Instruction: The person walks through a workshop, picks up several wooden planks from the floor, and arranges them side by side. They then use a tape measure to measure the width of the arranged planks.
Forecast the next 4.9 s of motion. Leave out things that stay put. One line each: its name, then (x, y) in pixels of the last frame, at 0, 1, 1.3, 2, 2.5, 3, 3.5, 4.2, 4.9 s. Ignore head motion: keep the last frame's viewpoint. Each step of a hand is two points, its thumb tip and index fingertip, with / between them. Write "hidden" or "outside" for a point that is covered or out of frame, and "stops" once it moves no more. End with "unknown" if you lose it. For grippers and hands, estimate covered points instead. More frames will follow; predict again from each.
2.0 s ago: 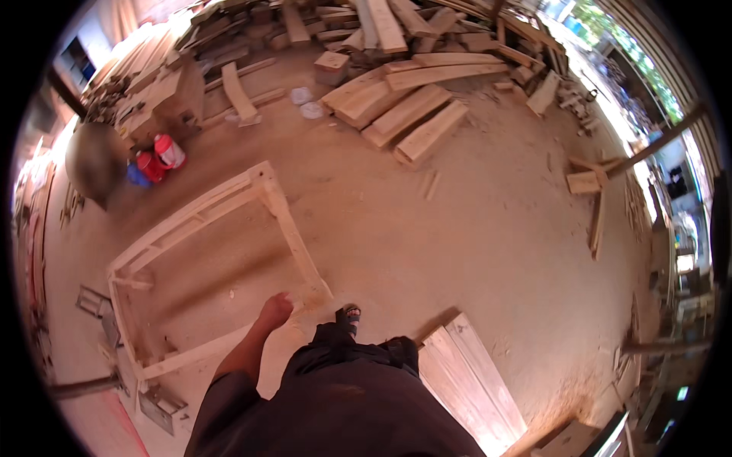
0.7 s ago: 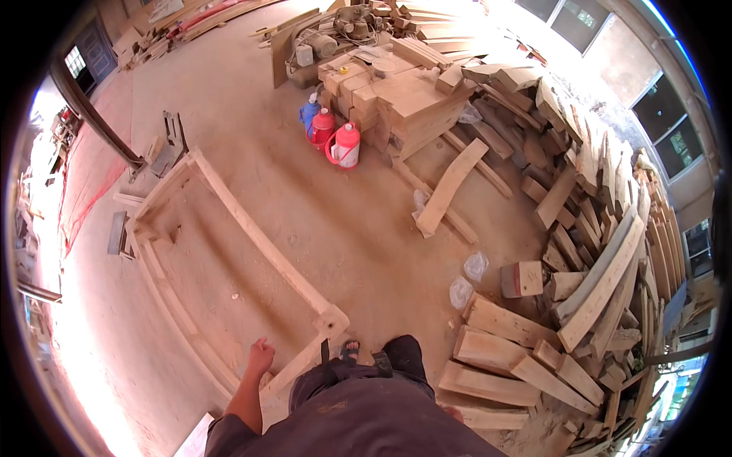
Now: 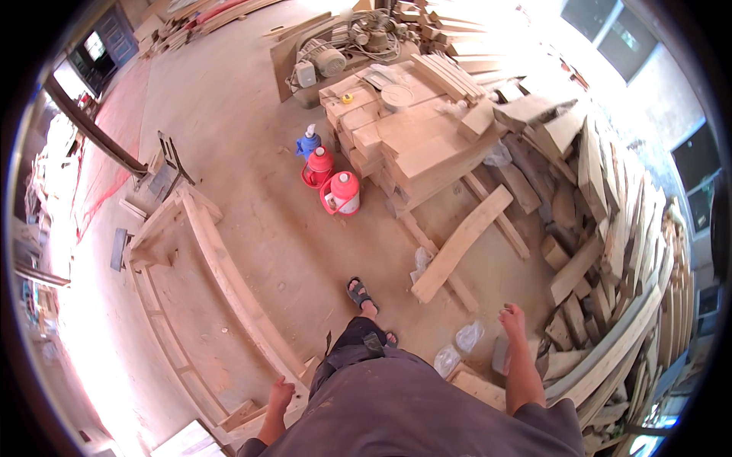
yellow tape measure: (347, 98) (347, 98) (347, 98) (325, 199) (367, 425) outside outside outside outside
left hand: (291, 387)/(285, 379) (324, 367)/(322, 372) (376, 357)/(365, 367) (363, 277)/(349, 281) (380, 409)/(368, 420) outside outside outside outside
right hand: (502, 316)/(503, 308) (367, 129)/(368, 122) (362, 102)/(361, 96) (332, 198)/(327, 205) (351, 402)/(367, 401) outside outside (203, 425)/(207, 423) (187, 455)/(189, 452)

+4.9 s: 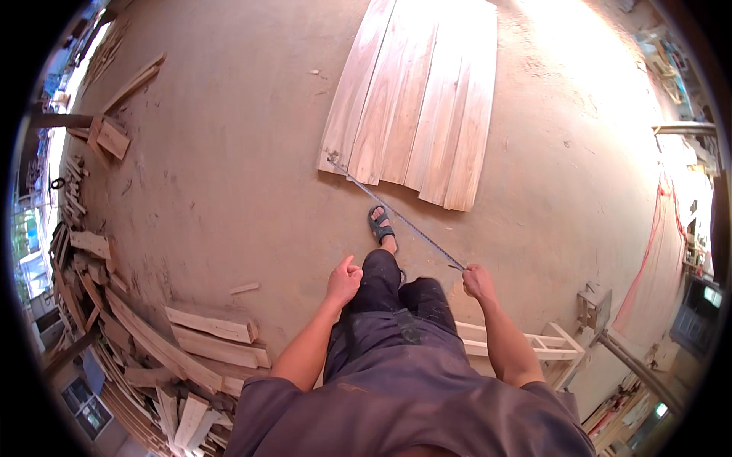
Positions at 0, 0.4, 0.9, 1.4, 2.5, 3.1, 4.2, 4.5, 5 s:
yellow tape measure: (470, 275) (455, 198) (489, 198) (492, 195) (603, 209) (600, 78) outside stops
left hand: (360, 274)/(352, 259) (384, 280)/(372, 266) (408, 292)/(396, 279) (410, 288)/(398, 277) (507, 214)/(492, 206) (556, 136)/(539, 133) (557, 42)/(547, 44) (553, 50)/(544, 50) (556, 51)/(548, 51)
right hand: (469, 274)/(467, 278) (455, 213)/(454, 216) (480, 213)/(479, 216) (481, 211)/(480, 213) (560, 221)/(558, 224) (583, 94)/(582, 97) (515, 15)/(516, 18) (507, 22)/(508, 25) (512, 22)/(513, 25)

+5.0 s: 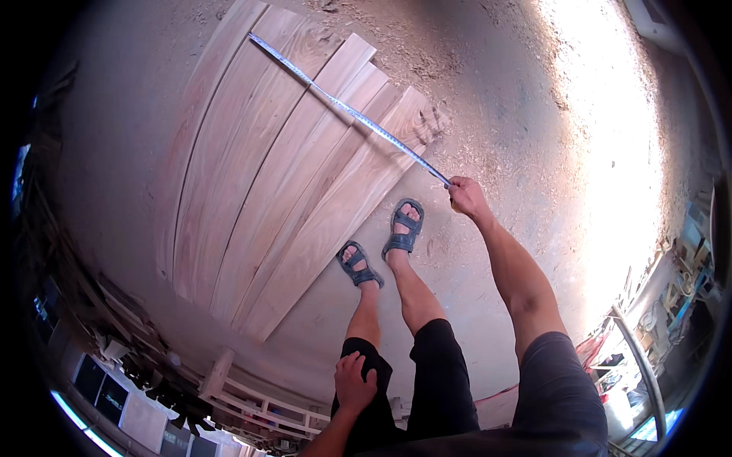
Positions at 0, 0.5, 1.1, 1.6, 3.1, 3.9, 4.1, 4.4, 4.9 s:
yellow tape measure: (456, 194) (520, 289) (486, 395) (411, 434) (303, 420) (214, 403) (228, 404) (196, 400) (187, 400)
left hand: (373, 373)/(363, 359) (343, 401)/(336, 388) (302, 418)/(295, 407) (360, 431)/(359, 427) (259, 427)/(261, 422) (177, 400)/(176, 399) (151, 384)/(151, 382) (112, 348)/(111, 341) (122, 355)/(121, 347)
right hand: (450, 189)/(448, 193) (506, 277)/(506, 279) (475, 387)/(476, 384) (395, 433)/(405, 425) (293, 417)/(298, 415) (207, 398)/(209, 395) (224, 401)/(226, 399) (194, 399)/(195, 397) (187, 398)/(188, 396)

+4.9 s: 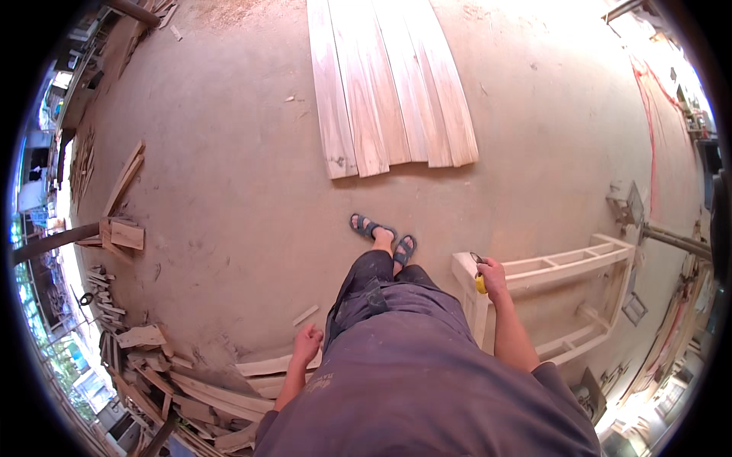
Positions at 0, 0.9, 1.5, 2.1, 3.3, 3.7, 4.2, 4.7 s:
yellow tape measure: (482, 282) (463, 320) (463, 328) (458, 332) (483, 323) (484, 317) (490, 301) (492, 292)
left hand: (318, 331)/(312, 321) (290, 304)/(284, 293) (292, 319)/(286, 309) (284, 307)/(279, 296) (309, 272)/(305, 260) (323, 270)/(319, 259) (341, 290)/(339, 280) (339, 266)/(331, 251)
right hand: (481, 271)/(478, 270) (462, 305)/(462, 299) (464, 313)/(463, 313) (461, 318)/(460, 317) (494, 314)/(488, 315) (488, 310)/(493, 306) (495, 297)/(508, 307) (433, 228)/(428, 228)

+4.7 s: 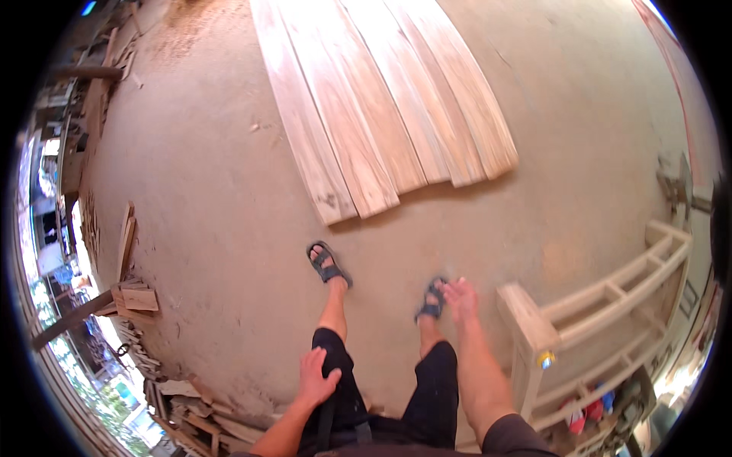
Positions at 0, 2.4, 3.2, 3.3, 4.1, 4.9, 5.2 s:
wide wooden plank with arched grain: (325, 94) hidden hidden hidden outside outside outside
left hand: (337, 374)/(323, 354) outside outside outside outside outside outside

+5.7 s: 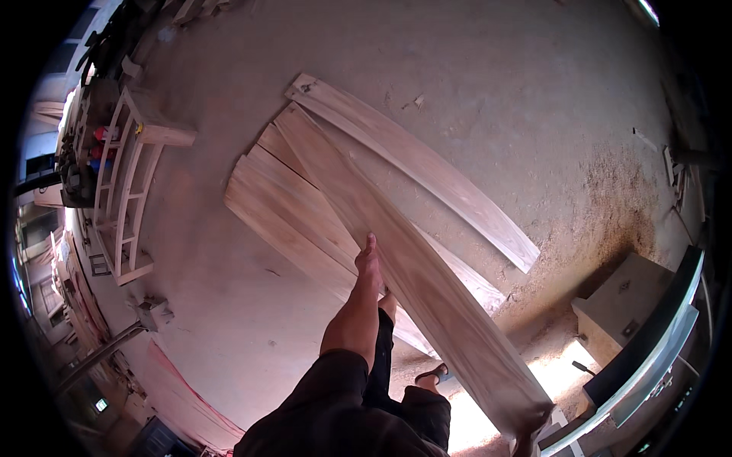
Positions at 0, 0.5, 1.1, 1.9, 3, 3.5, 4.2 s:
wide wooden plank with arched grain: (400, 251) (438, 254) (450, 239) (415, 215) (400, 196) stops
left hand: (372, 235)/(378, 242) (421, 294)/(403, 286) (455, 309)/(443, 294) (461, 309)/(452, 292) (450, 304)/(447, 288) (438, 288)/(432, 274) (445, 297)/(440, 281)
right hand: (551, 408)/(538, 405) (533, 321)/(527, 322) (524, 281)/(522, 284) (518, 285)/(517, 284) (475, 197)/(479, 182) (473, 190)/(473, 182) (447, 263)/(450, 244)

